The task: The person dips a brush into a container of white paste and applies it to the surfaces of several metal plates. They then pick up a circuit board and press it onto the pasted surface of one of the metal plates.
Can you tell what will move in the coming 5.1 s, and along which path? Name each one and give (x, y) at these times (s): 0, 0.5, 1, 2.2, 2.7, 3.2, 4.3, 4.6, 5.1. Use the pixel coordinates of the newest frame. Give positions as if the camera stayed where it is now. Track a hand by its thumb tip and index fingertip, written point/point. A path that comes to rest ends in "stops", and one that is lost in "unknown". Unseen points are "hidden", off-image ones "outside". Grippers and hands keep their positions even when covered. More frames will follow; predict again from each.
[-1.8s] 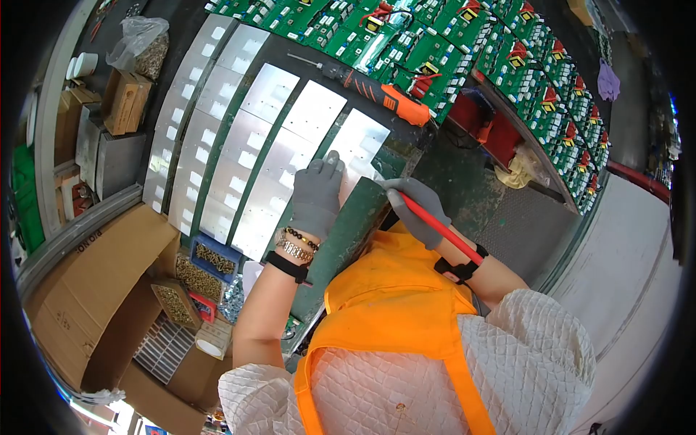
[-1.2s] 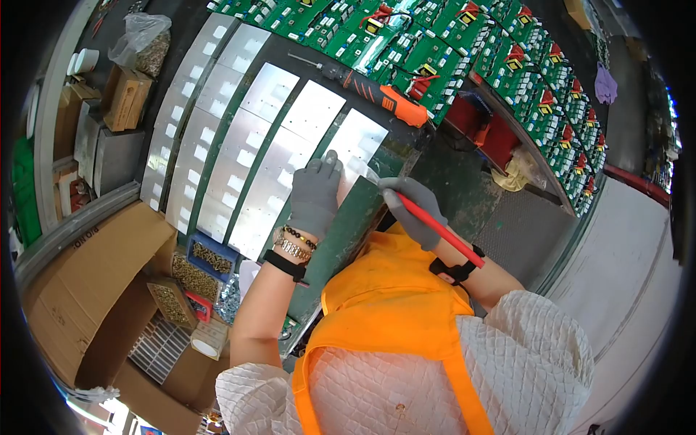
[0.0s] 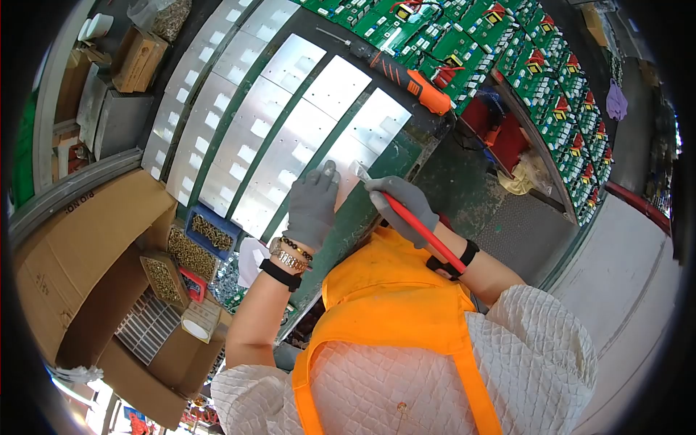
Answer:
red-handled brush: (412, 221) (420, 227) (416, 227) (373, 199) (371, 227) (396, 237) (538, 129) (558, 83) (453, 2)
left hand: (327, 196)/(334, 175) (325, 195)/(334, 174) (326, 196)/(335, 174) (319, 270)/(307, 261) (328, 279)/(313, 266) (319, 271)/(312, 263) (323, 260)/(316, 240) (325, 256)/(319, 236) (323, 243)/(312, 223)
right hand: (374, 198)/(370, 188) (383, 204)/(378, 194) (378, 202)/(373, 192) (327, 210)/(319, 201) (327, 232)/(319, 226) (343, 248)/(328, 226) (522, 144)/(524, 117) (545, 90)/(544, 69) (446, 13)/outside

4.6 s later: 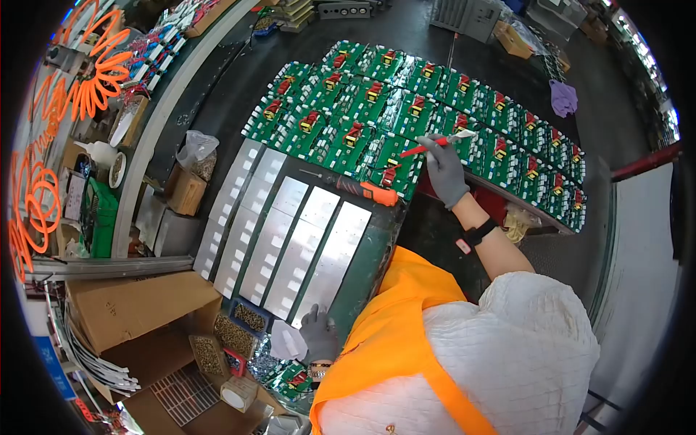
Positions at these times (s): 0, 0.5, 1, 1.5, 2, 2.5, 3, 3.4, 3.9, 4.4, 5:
red-handled brush: (437, 142) (359, 129) (285, 98) (289, 62) (318, 58) (363, 54) (411, 77) (472, 95) (528, 133) (558, 178) (583, 207)
left hand: (330, 321)/(324, 307) (327, 312)/(318, 299) (316, 294)/(307, 282) (308, 277)/(300, 266) (310, 271)/(303, 259) (317, 278)/(308, 263) (322, 283)/(312, 269) (330, 287)/(322, 272) (343, 285)/(339, 270) (361, 279)/(356, 264) (372, 279)/(373, 262)
right hand: (431, 154)/(422, 141) (358, 139)/(344, 131) (282, 112)/(271, 108) (286, 69)/(280, 64) (316, 69)/(309, 68) (363, 64)/(353, 62) (406, 89)/(398, 86) (465, 106)/(456, 100) (517, 141)/(511, 134) (548, 180)/(547, 173) (573, 205)/(573, 200)

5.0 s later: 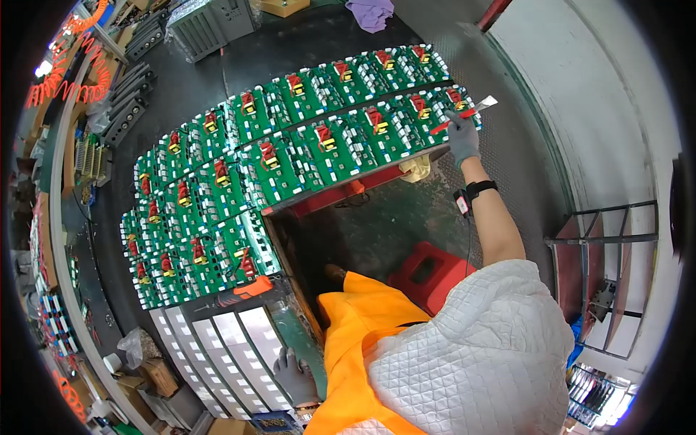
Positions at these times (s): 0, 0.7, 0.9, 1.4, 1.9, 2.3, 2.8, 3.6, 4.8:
red-handled brush: (464, 114) (487, 79) (465, 57) (422, 56) (366, 56) (307, 70) (231, 89) (141, 146) (189, 271)
left hand: (303, 363)/(292, 351) (318, 331)/(307, 316) (309, 284)/(298, 267) (313, 273)/(299, 260) (304, 279)/(290, 265) (297, 298)/(282, 288) (290, 327)/(273, 319) (262, 339)/(247, 331) (344, 400)/(337, 412)
right hand: (450, 123)/(447, 115) (475, 84)/(472, 74) (453, 62)/(450, 55) (416, 66)/(407, 60) (362, 71)/(351, 68) (308, 89)/(297, 90) (227, 111)/(218, 113) (146, 167)/(140, 169) (185, 278)/(174, 273)

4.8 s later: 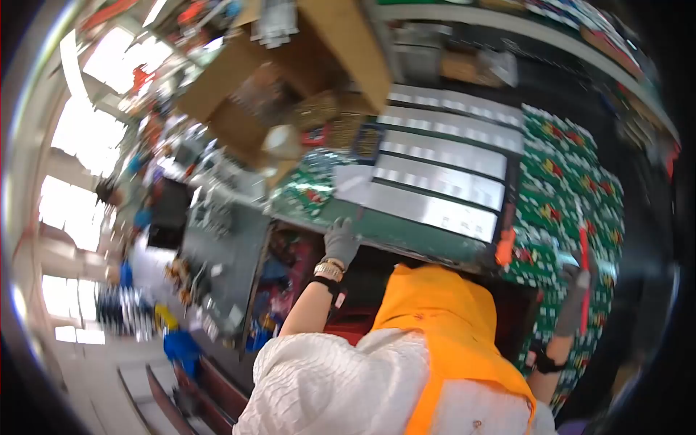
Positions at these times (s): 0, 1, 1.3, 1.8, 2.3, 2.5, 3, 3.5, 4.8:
red-handled brush: (585, 272) (421, 261) (420, 251) stops
left hand: (358, 236)/(348, 219) (380, 216)/(394, 206) (406, 212)/(426, 207) stops
right hand: (587, 270)/(588, 250) (421, 245)/(424, 240) (422, 234)/(427, 228) stops

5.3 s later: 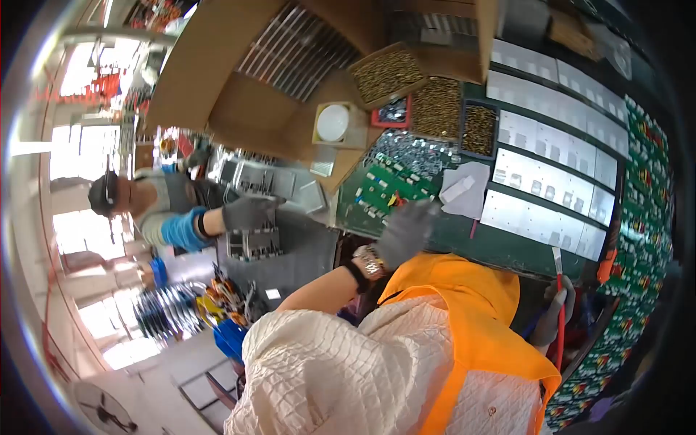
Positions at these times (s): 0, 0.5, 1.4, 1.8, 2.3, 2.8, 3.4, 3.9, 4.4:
red-handled brush: (562, 310) (563, 307) (553, 299) (541, 297) (535, 290) stops
left hand: (429, 228)/(437, 207) (441, 241)/(448, 222) (531, 230)/(550, 224) (508, 223)/(527, 218) stops
right hand: (565, 289)/(563, 277) (562, 276)/(560, 266) (560, 271)/(561, 264) (545, 270)/(547, 261) (539, 262)/(544, 254) (541, 266)/(543, 257) stops

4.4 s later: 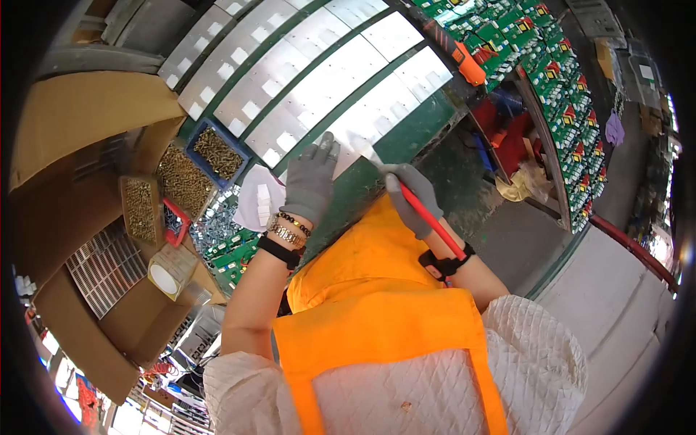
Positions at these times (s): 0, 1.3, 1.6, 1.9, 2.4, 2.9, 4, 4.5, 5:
red-handled brush: (414, 202) (157, 268) (163, 258) (166, 246) (281, 197) (395, 215) (387, 216) (389, 219) (398, 226)
left hand: (325, 174)/(335, 143) (189, 299)/(168, 306) (193, 293)/(173, 296) (190, 293)/(171, 298) (225, 265)/(197, 257) (311, 187)/(321, 156) (314, 182)/(321, 154) stops
right hand: (391, 179)/(384, 170) (155, 288)/(165, 279) (156, 275)/(167, 280) (154, 250)/(158, 261) (243, 200)/(231, 202) (370, 198)/(361, 188) (361, 191)/(357, 181) (365, 194)/(360, 184) (374, 201)/(369, 192)

